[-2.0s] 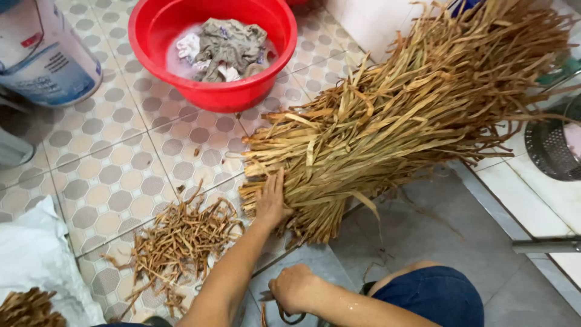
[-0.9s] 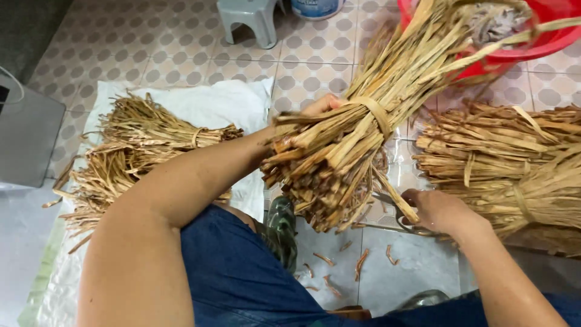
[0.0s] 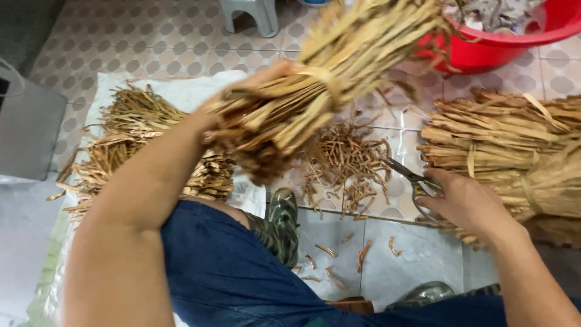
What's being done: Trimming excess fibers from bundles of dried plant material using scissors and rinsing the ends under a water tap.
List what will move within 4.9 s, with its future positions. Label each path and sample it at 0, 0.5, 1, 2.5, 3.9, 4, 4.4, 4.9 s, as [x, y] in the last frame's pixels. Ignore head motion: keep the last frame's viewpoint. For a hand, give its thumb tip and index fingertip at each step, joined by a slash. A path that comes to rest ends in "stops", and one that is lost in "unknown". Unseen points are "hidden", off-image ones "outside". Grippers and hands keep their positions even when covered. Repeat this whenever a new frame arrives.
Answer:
metal scissors: [415, 183] [395, 197] [374, 202] [393, 176] [358, 194] [358, 193] [368, 189] [384, 191]
tied bundle of dried plant stalks: [327, 82] [264, 134] [266, 157] [271, 156] [274, 151] [274, 151] [269, 153] [263, 164]
left hand: [295, 80]/[302, 87] [220, 187]/[213, 152] [217, 196]/[213, 177] [304, 172]/[308, 174] [310, 187]/[310, 194] [310, 189]/[310, 197] [309, 193]/[309, 199] [318, 220]/[317, 225]
right hand: [420, 202]/[429, 174] [405, 213]/[408, 190] [377, 217]/[385, 195] [380, 179]/[386, 171] [349, 193]/[352, 191] [351, 193]/[351, 194] [358, 189]/[361, 186] [368, 188]/[373, 186]

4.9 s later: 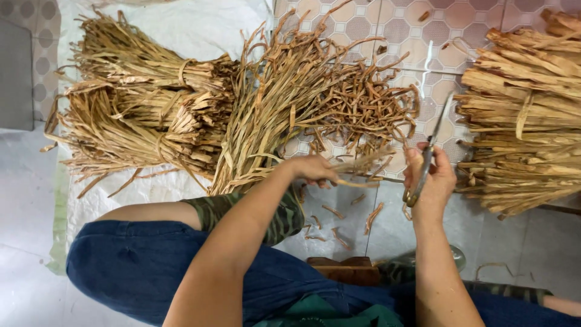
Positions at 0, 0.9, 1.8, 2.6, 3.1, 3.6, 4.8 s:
metal scissors: [427, 156] [314, 208] [315, 202] [315, 205] [317, 207] [316, 207] [359, 165]
tied bundle of dried plant stalks: [268, 114] [270, 114] [274, 122] [279, 112] [294, 111] [277, 108] [284, 110]
left hand: [337, 180]/[335, 184] [296, 145]/[284, 131] [317, 55]/[314, 58] [273, 98]/[273, 89] outside [316, 144]/[293, 111] [311, 121]/[313, 126]
right hand: [405, 153]/[411, 148] [315, 214]/[318, 207] [317, 214]/[318, 204] [317, 211]/[318, 203] [320, 215]/[321, 202] [319, 214]/[320, 203] [348, 171]/[355, 157]

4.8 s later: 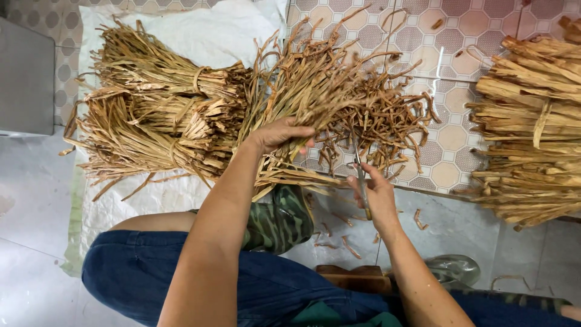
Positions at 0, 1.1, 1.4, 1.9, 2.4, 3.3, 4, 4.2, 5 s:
metal scissors: [360, 173] [375, 162] [384, 164] [409, 167] [403, 158] [378, 157] [389, 162] [386, 158] [339, 172]
tied bundle of dried plant stalks: [286, 118] [281, 120] [279, 120] [287, 114] [285, 113] [289, 107] [282, 112] [282, 115] [276, 123]
left hand: [312, 129]/[314, 134] [323, 138]/[321, 142] [328, 150]/[326, 153] [319, 136]/[317, 141] [314, 133]/[317, 138] [312, 128]/[318, 121] [328, 164]/[341, 157] [329, 171]/[341, 169] [329, 193]/[327, 177]
right hand: [349, 178]/[356, 165] [359, 171]/[366, 157] [369, 166]/[381, 146] [402, 155]/[397, 159] [391, 154]/[387, 153] [370, 159]/[366, 155] [384, 161]/[378, 162] [381, 160]/[377, 162] [337, 189]/[342, 172]

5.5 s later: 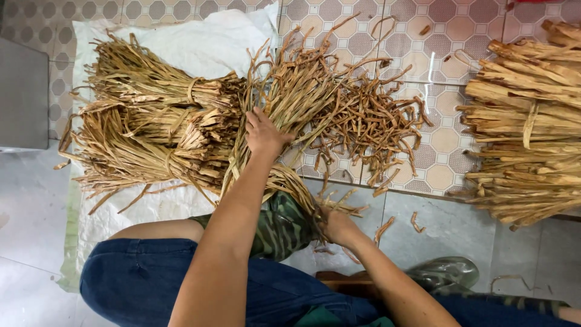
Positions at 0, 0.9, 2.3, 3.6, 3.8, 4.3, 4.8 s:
metal scissors: [318, 216] [319, 217] [347, 169] [354, 166] [357, 166] [356, 164] [346, 172]
left hand: [292, 137]/[253, 104] [283, 120]/[277, 107] [299, 131]/[308, 137] [313, 148]/[313, 149] [318, 158]/[317, 161] [313, 144]/[308, 141] [308, 137]/[311, 133]
right hand: [319, 223]/[321, 213] [321, 224]/[321, 212] [339, 183]/[344, 162] [341, 175]/[358, 158] [345, 174]/[359, 158] [345, 169]/[349, 160] [337, 180]/[346, 167]

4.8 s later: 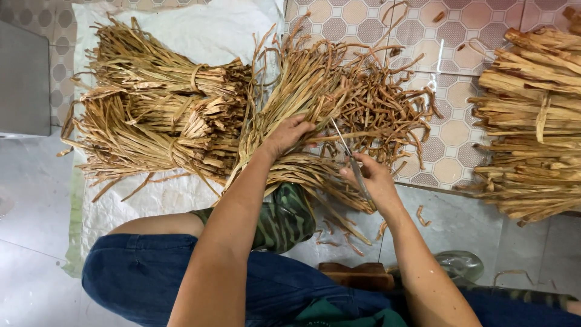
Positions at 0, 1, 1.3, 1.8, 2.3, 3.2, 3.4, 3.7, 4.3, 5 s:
metal scissors: [352, 162] [350, 162] [350, 162] [396, 148] [364, 159] [385, 156] [390, 145] [349, 158] [357, 155] [360, 155]
left hand: [315, 125]/[317, 121] [317, 118]/[315, 120] [322, 125]/[319, 136] [322, 128]/[321, 123] [306, 116]/[308, 114] [317, 106]/[317, 113] [318, 105]/[317, 107] [319, 114]/[320, 111] [325, 118]/[328, 114] [307, 105]/[309, 100]
right hand: [343, 169]/[352, 156] [338, 176]/[349, 155] [338, 174]/[350, 156] [389, 141]/[387, 141] [357, 159]/[350, 161] [372, 160]/[376, 162] [374, 145]/[374, 140] [339, 165]/[338, 161] [344, 160]/[342, 157] [362, 156]/[349, 161]

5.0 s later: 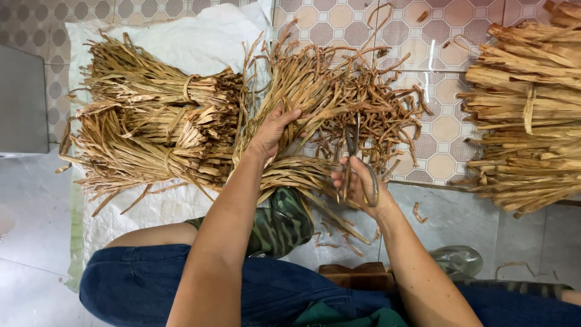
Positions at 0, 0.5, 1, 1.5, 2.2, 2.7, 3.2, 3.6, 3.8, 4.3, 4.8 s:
metal scissors: [354, 156] [379, 146] [408, 149] [363, 152] [371, 154] [410, 144] [321, 193] [314, 207] [315, 207] [315, 203] [360, 162]
left hand: [298, 110]/[301, 105] [301, 110]/[305, 110] [300, 110]/[303, 107] [307, 116]/[311, 114] [308, 130]/[313, 125] [331, 157]/[323, 144] [312, 164]/[311, 156] [313, 140]/[283, 107] [312, 154]/[292, 122] [304, 164]/[303, 148] [313, 141]/[319, 144]
right hand: [356, 158]/[343, 163] [365, 147]/[367, 143] [392, 144]/[392, 149] [350, 158]/[352, 153] [367, 151]/[358, 156] [402, 140]/[401, 138] [320, 201]/[319, 180] [312, 212]/[312, 198] [315, 212]/[315, 195] [317, 212]/[316, 197] [357, 170]/[359, 159]

